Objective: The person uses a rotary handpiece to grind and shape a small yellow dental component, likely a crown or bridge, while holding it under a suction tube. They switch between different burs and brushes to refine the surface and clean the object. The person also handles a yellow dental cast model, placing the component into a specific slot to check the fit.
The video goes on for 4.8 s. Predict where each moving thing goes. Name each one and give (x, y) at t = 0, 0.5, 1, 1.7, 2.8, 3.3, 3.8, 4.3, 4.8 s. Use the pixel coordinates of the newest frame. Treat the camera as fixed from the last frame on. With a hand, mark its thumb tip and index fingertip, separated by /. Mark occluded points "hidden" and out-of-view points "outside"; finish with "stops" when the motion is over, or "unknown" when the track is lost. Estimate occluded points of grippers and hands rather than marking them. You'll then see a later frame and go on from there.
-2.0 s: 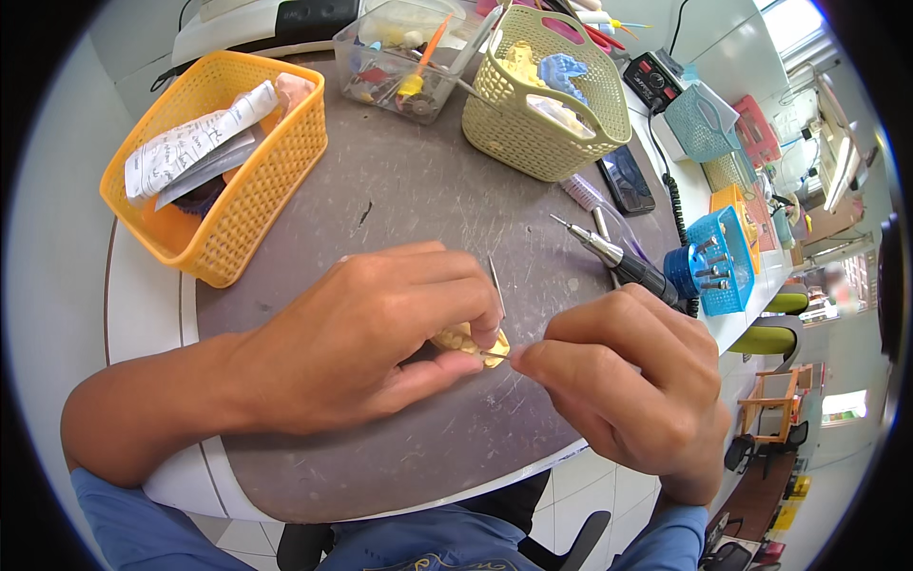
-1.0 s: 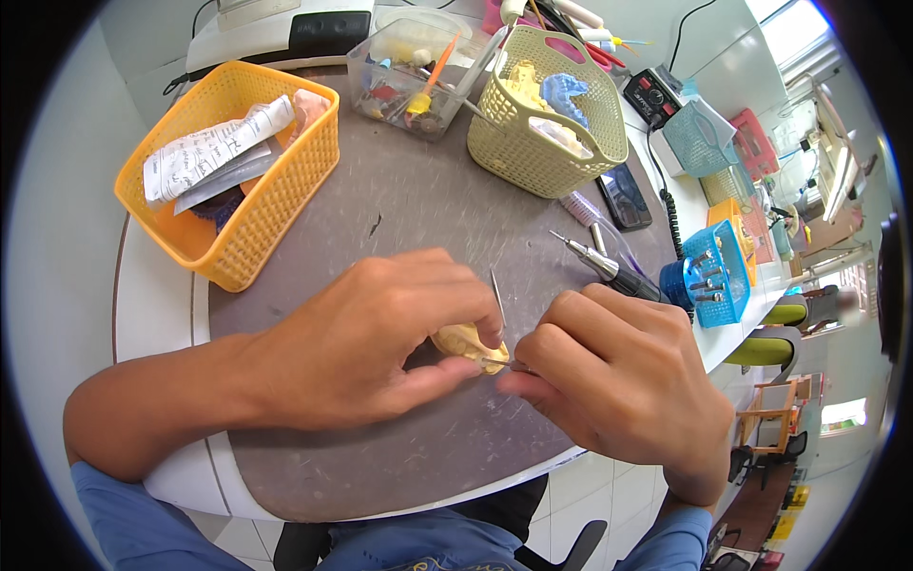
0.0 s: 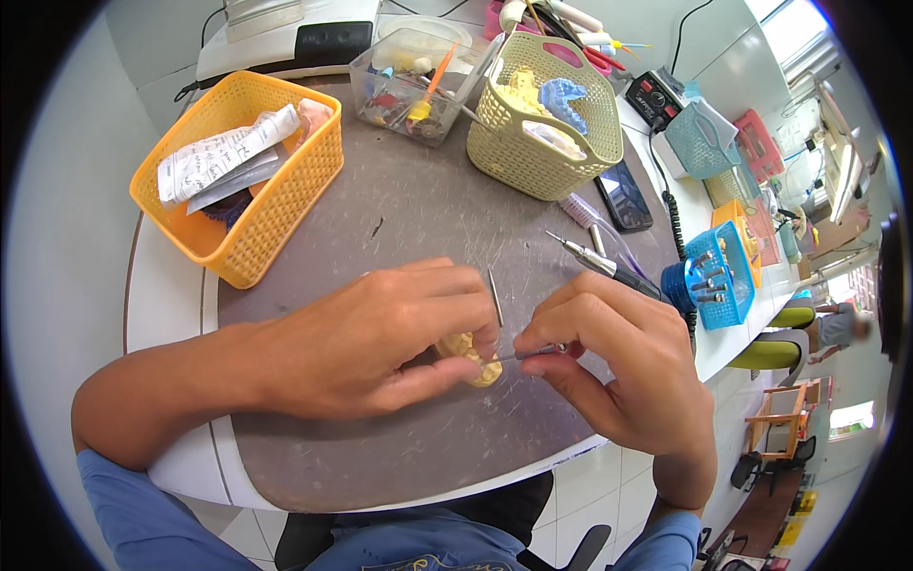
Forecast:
yellow dental cast model: (472, 358) (467, 358) (466, 356) (465, 357) (463, 358) (432, 348) (448, 347) (453, 353) (460, 321)
small screwdriver with red end: (538, 351) (536, 355) (531, 353) (533, 353) (522, 365) (522, 368) (522, 372) (522, 376) (557, 284)
left hand: (463, 380)/(474, 354) (462, 383)/(469, 356) (458, 381)/(469, 355) (457, 381)/(465, 354) (454, 381)/(465, 355) (434, 372)/(447, 342) (445, 370)/(460, 343) (456, 382)/(465, 357) (443, 338)/(454, 322)
right hand: (523, 373)/(543, 341) (515, 387)/(541, 350) (523, 384)/(557, 348) (524, 384)/(560, 351) (526, 379)/(537, 358) (493, 381)/(534, 341) (498, 365)/(516, 331) (498, 392)/(508, 375) (552, 296)/(560, 278)

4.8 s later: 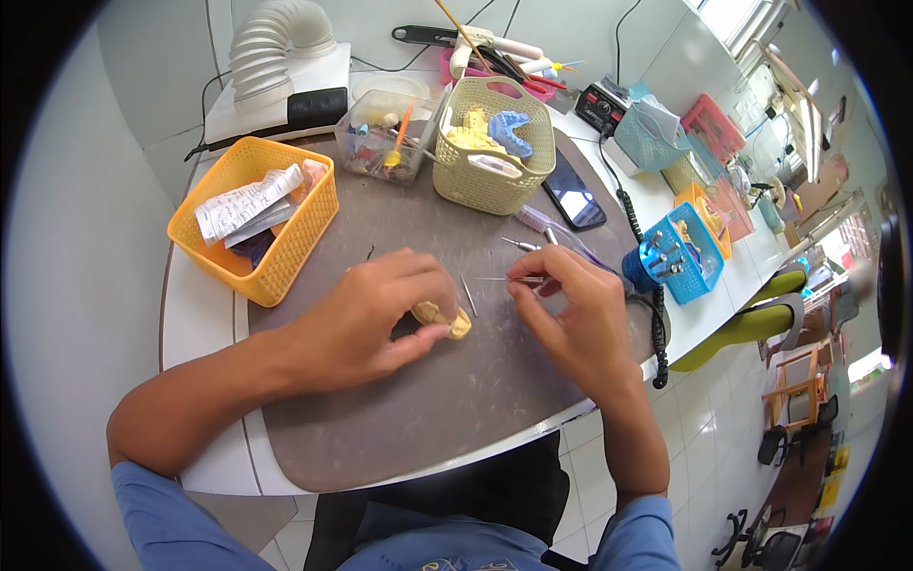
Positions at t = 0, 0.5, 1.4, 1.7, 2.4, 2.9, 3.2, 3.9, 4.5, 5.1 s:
yellow dental cast model: (444, 318) (423, 282) (415, 269) stops
black and silver rotary handpiece: (534, 248) (574, 267) (684, 356) (732, 376) (605, 401) (603, 422) (601, 418) (596, 416) (588, 423) (587, 421)
thin metal bur: (509, 240) (509, 240) (627, 369) (663, 416) (515, 322) (502, 358) (495, 360) (492, 366) (486, 371) (482, 376)
left hand: (432, 334)/(439, 319) (416, 301)/(422, 286) (455, 342)/(469, 325) (459, 369)/(467, 354) (453, 351)/(460, 339) (454, 364)/(464, 353) (457, 365)/(465, 353) (464, 374)/(469, 362) (461, 380)/(466, 368) (457, 376)/(464, 366)
right hand: (516, 290)/(520, 274) (582, 290)/(597, 256) (672, 360)/(694, 322) (735, 360)/(754, 337) (545, 404)/(552, 353) (498, 403)/(530, 377) (492, 405)/(522, 378) (493, 407)/(525, 385) (481, 410)/(510, 388) (481, 403)/(503, 384)

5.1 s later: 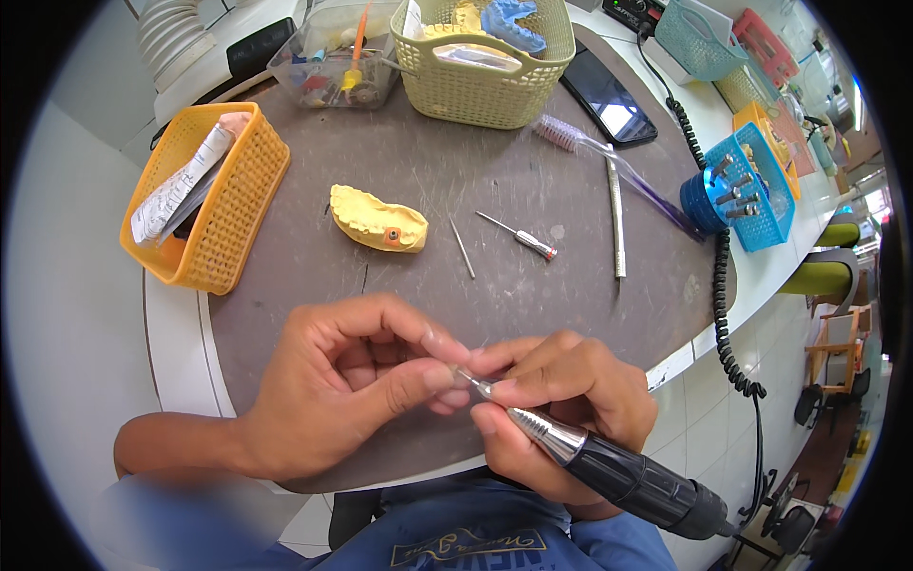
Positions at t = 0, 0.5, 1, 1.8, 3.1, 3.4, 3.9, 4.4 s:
black and silver rotary handpiece: (611, 470) (616, 471) (622, 473) (610, 481) (622, 474) (618, 479) (611, 487) (605, 489)
left hand: (438, 374)/(451, 355) (433, 374)/(447, 356) (438, 373)/(441, 348) (442, 387)/(448, 369) (441, 386)/(451, 367) (454, 391)/(450, 366) (451, 392)/(442, 370) (434, 386)/(440, 366)

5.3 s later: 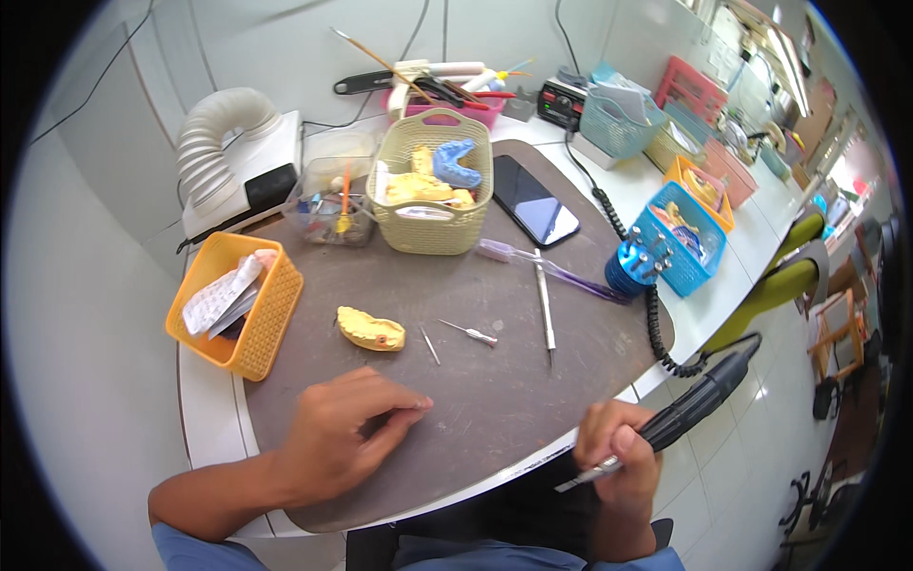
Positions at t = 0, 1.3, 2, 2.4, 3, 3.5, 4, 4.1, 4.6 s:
black and silver rotary handpiece: (671, 423) (812, 428) (557, 376) (582, 372) (569, 375) (561, 371) (584, 386) (587, 386) (600, 408)
thin metal bur: (565, 487) hidden (734, 333) (580, 265) (550, 247) (510, 257) (500, 276) (499, 279) (490, 296)
left hand: (407, 416)/(418, 409) (618, 518)/(661, 478) (592, 479)/(598, 423) (590, 434)/(611, 417) (580, 435)/(597, 403) (582, 425)/(586, 398) (595, 441)/(592, 413) (595, 445)/(591, 415) (592, 470)/(588, 428)
right hand: (599, 444)/(598, 434) (816, 429)/(822, 388) (579, 388)/(526, 365) (597, 374)/(547, 358) (573, 373)/(548, 346) (519, 268)/(530, 259) (490, 212)/(500, 229) (491, 238)/(501, 244) (367, 185)/(381, 177)

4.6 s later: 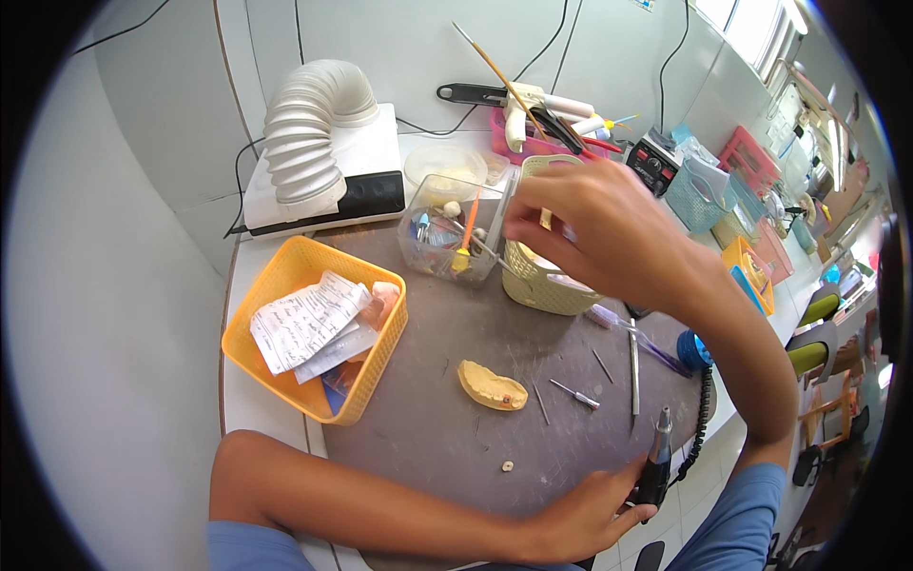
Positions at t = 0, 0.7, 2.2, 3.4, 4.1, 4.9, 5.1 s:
black and silver rotary handpiece: (658, 464) (651, 464) (629, 458) (632, 443) (613, 462) (618, 481) (625, 480)
light blue polishing bur: hidden (446, 177) (633, 357) (602, 341) (558, 376) (578, 420) (588, 418)
left hand: (646, 514)/(643, 479) (649, 508)/(643, 479) (637, 504)/(641, 476) (637, 484)/(636, 464) (629, 503)/(641, 478) (624, 514)/(608, 502) (627, 515)/(610, 500)
right hand: (517, 235)/(529, 229) (458, 193)/(467, 179) (648, 364)/(626, 355) (628, 445)/(638, 425) (697, 283)/(693, 283) (641, 164)/(643, 165) (642, 166)/(644, 166)

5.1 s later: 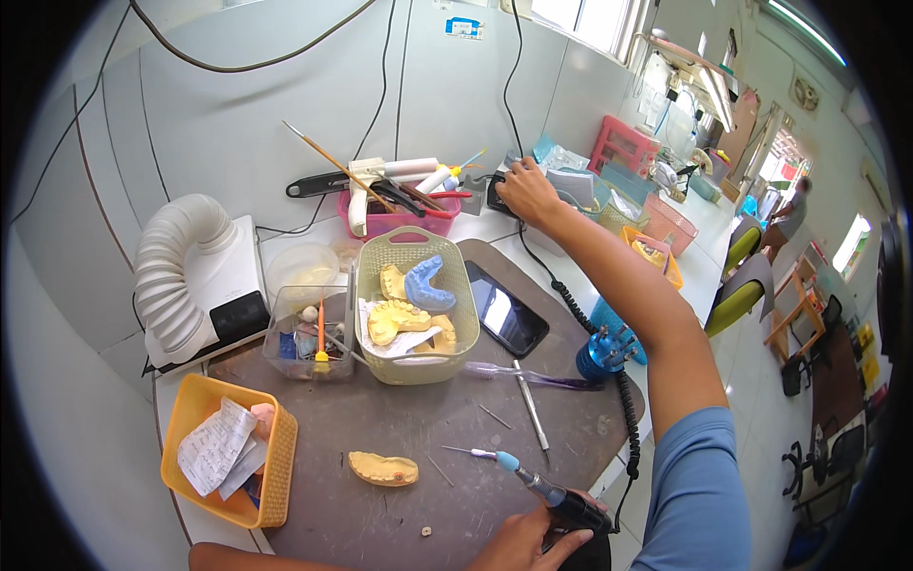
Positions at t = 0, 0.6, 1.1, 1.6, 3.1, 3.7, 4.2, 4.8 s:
black and silver rotary handpiece: (569, 504) (568, 507) (572, 548) outside (594, 487) (591, 502) (588, 507) (592, 511)
light blue polishing bur: (508, 461) (509, 463) outside outside (469, 508) (468, 519) (466, 523) (467, 527)
large orange basket with papers: (230, 450) (230, 450) (230, 450) (230, 450) (316, 378) stops
white suction unit with flexible tube: (204, 287) (204, 287) (204, 287) (204, 287) (204, 287) (204, 287) (186, 287) (180, 308)
left hand: (583, 535)/(564, 525) (584, 538)/(561, 529) (586, 554)/(615, 516) outside (327, 435)/(247, 373) (117, 329)/(123, 336) (157, 289)/(162, 307) (126, 297)/(136, 309)
right hand: (507, 193)/(509, 193) (522, 167)/(517, 166) outside outside (537, 514)/(525, 492) (537, 529)/(526, 502) (530, 534)/(520, 510) (527, 540)/(518, 515)

